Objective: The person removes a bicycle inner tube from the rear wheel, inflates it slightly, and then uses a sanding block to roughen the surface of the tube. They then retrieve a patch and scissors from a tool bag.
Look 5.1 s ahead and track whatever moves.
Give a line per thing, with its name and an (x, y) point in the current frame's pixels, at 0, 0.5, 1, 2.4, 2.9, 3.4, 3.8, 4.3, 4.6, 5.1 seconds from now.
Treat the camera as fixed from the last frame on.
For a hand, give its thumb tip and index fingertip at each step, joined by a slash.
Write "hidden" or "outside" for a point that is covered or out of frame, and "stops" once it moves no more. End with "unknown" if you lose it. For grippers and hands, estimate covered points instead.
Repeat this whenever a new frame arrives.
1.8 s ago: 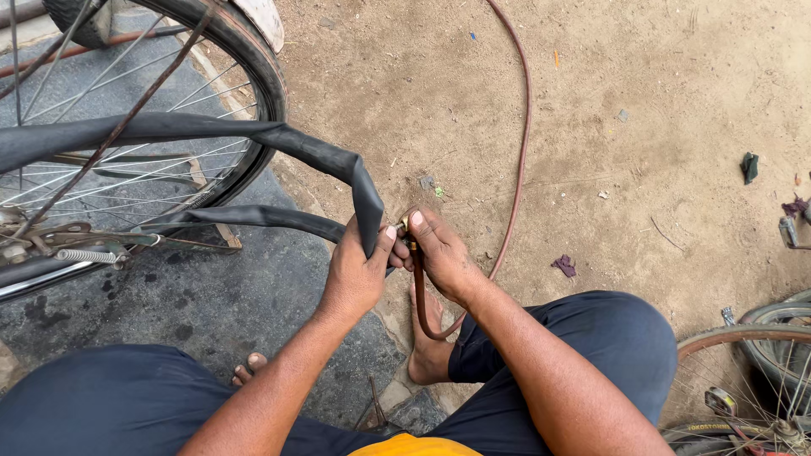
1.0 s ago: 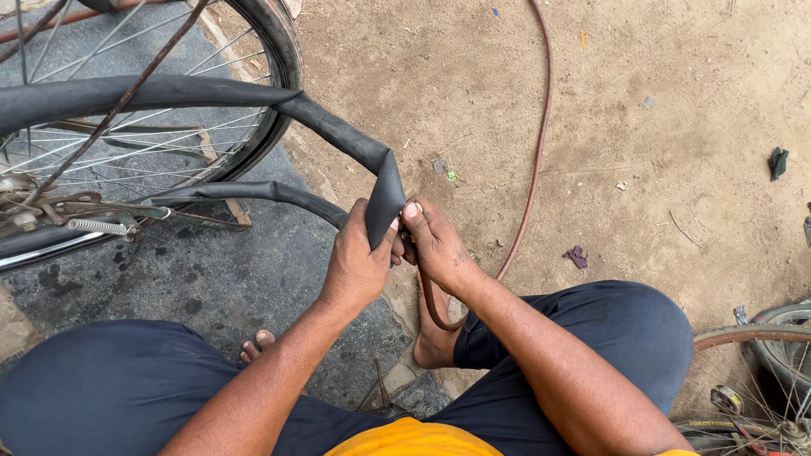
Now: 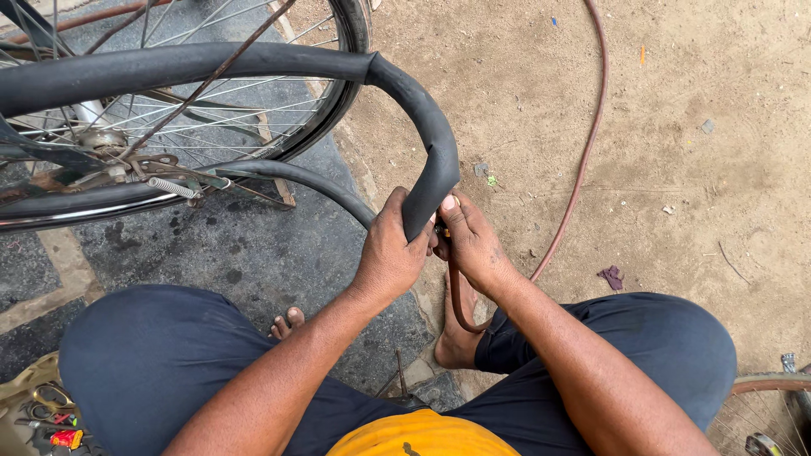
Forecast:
black rubber inner tube: (412, 101) (413, 99) (418, 96) (418, 72) (422, 71) (427, 66) (443, 61) (434, 49) (354, 52) (231, 82)
red air hose with brass nozzle: (593, 133) (597, 139) (596, 141) (569, 81) (569, 80) (571, 89) (593, 94) (608, 74) stops
left hand: (434, 215)/(425, 211) (428, 218)/(421, 210) (428, 218)/(422, 209) (436, 220)/(421, 204) (438, 221)/(423, 205) (436, 220)/(421, 209) (478, 260)/(449, 212) (377, 193)/(358, 170) outside/(12, 149) outside
right hand: (444, 195)/(428, 216) (447, 196)/(425, 211) (443, 195)/(421, 212) (448, 196)/(435, 222) (451, 196)/(438, 219) (450, 194)/(437, 219) (510, 163)/(509, 163) (514, 140)/(528, 113) (498, 70)/(518, 34) (222, 79)/(225, 93)

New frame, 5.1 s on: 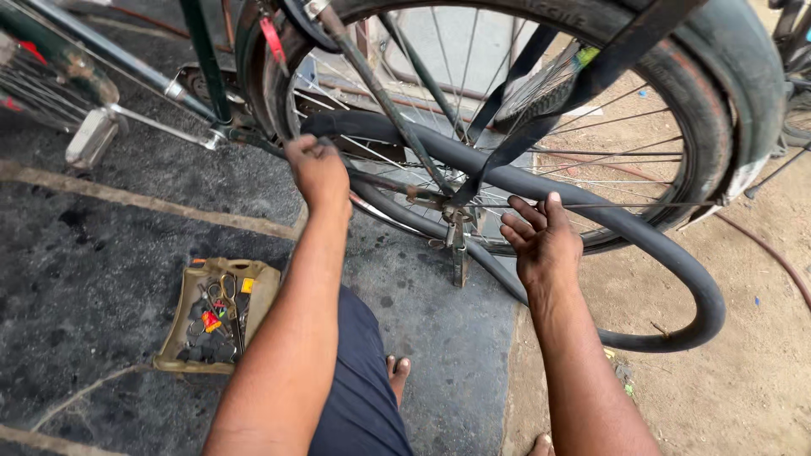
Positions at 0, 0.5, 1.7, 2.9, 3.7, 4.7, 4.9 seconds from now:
black rubber inner tube: (558, 194) (513, 163) (554, 165) (607, 179) (587, 185) (573, 174) (577, 178)
left hand: (328, 138)/(312, 131) (325, 133)/(302, 119) (355, 143)/(332, 129) (391, 141)/(354, 106) (364, 151)/(346, 144) (375, 150)/(326, 117) (374, 152)/(324, 113)
right hand: (557, 190)/(537, 195) (530, 157)/(510, 166) (576, 190)/(597, 186) (546, 180)/(557, 138) (565, 189)/(542, 141) (548, 188)/(524, 143) (541, 185)/(518, 142)

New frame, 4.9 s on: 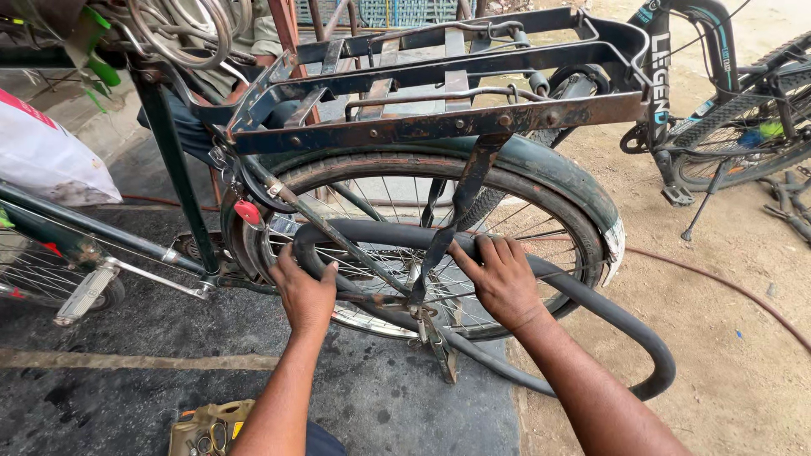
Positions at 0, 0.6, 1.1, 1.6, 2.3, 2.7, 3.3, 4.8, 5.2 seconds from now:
black rubber inner tube: (507, 256) (530, 255) (524, 259) (511, 239) (553, 244) (556, 251) (520, 232) (541, 274) (543, 281)
left hand: (335, 265)/(286, 242) (342, 263)/(322, 260) (295, 259)/(275, 263) (362, 283)/(344, 278) outside outside (463, 448)/(461, 425) (408, 301)/(397, 292) (400, 300)/(389, 294)
right hand: (480, 267)/(451, 238) (497, 258)/(463, 228) (498, 262)/(463, 232) (503, 255)/(470, 228) (494, 225)/(460, 218) (455, 245)/(462, 232) (486, 245)/(450, 208) (468, 265)/(472, 255) (477, 276)/(480, 274)

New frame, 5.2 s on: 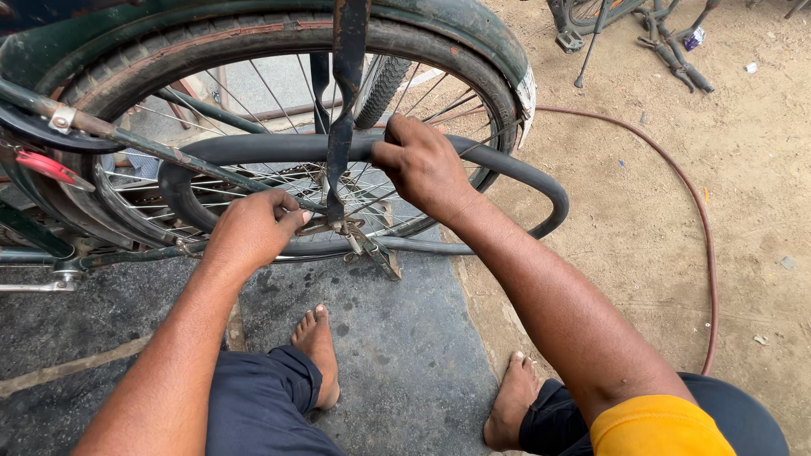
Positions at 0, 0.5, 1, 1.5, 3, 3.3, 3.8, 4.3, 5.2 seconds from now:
black rubber inner tube: (444, 147) (441, 146) (442, 129) (435, 119) (471, 193) (427, 207) (417, 204) (420, 204) (429, 199)
left hand: (306, 217)/(294, 215) (252, 225)/(238, 226) (224, 213)/(193, 211) (186, 173)/(145, 176) (379, 318)/(373, 291) (444, 307)/(447, 298) (434, 308)/(431, 289) (442, 303)/(435, 285) (406, 247)/(403, 239)
right hand: (376, 163)/(379, 160) (559, 186)/(568, 175) (530, 180)/(555, 154) (533, 150)/(552, 147) (525, 373)/(531, 359) (416, 389)/(436, 373) (422, 272)/(418, 254) (426, 237)/(433, 261) (459, 250)/(472, 239)

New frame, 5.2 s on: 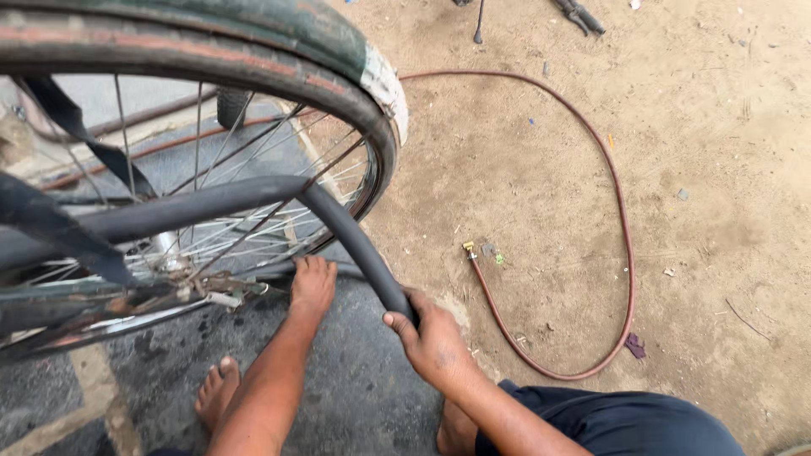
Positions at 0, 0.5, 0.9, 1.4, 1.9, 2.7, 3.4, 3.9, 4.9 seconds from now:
black rubber inner tube: (342, 224) (352, 238) (357, 238) (354, 239) (359, 239) (359, 228) (356, 342) (318, 329) (371, 272)
left hand: (330, 273)/(325, 263) (334, 274)/(318, 270) (342, 274)/(334, 259) (338, 271)/(337, 262) (338, 275)/(336, 262) (330, 380)/(335, 378) outside outside outside
right hand: (382, 310)/(397, 285) (391, 327)/(405, 299) (391, 327)/(406, 299) (394, 327)/(410, 302) (396, 329)/(412, 303) (386, 318)/(395, 309) (325, 305)/(335, 301) (379, 366)/(378, 377) (408, 286)/(402, 285)

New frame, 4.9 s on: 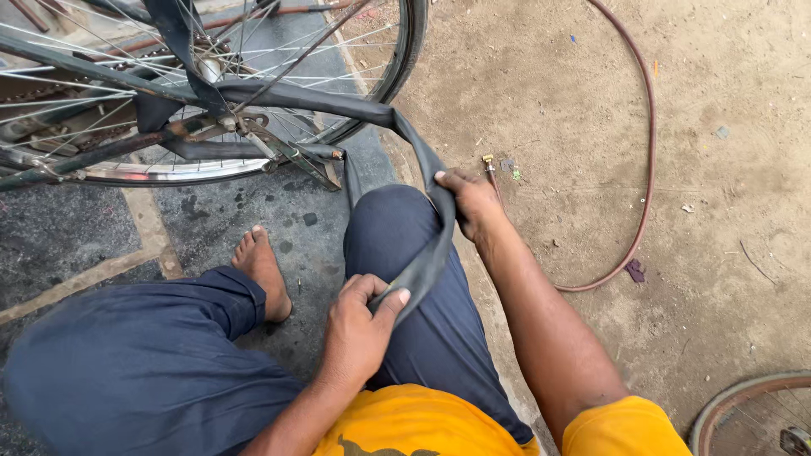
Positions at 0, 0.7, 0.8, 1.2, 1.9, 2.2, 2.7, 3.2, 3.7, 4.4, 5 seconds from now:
black rubber inner tube: (418, 146) (399, 184) (404, 175) (387, 173) (409, 167) (416, 162) (399, 173) (413, 197) (440, 157) (469, 176) (466, 180)
sandpaper-wrapped wooden block: hidden hidden hidden hidden hidden hidden (159, 397) (74, 348) (455, 242) (533, 251) (526, 267)
left hand: (404, 295)/(386, 304) (404, 269)/(377, 281) (405, 270)/(374, 280) (412, 289)/(364, 259) (141, 385)/(136, 386) (178, 359)/(163, 374) (160, 395)/(126, 401) (33, 379)/(62, 341) (447, 260)/(441, 222) (446, 247)/(450, 248) (440, 270)/(442, 272)
right hand: (443, 177)/(437, 178) (433, 198)/(432, 185) (434, 197)/(433, 182) (425, 224)/(428, 198) (510, 239)/(514, 221) (519, 236)/(519, 218) (493, 237)/(496, 220) (456, 233)/(463, 212) (501, 241)/(473, 222) (560, 228)/(508, 242) (561, 248)/(515, 238)

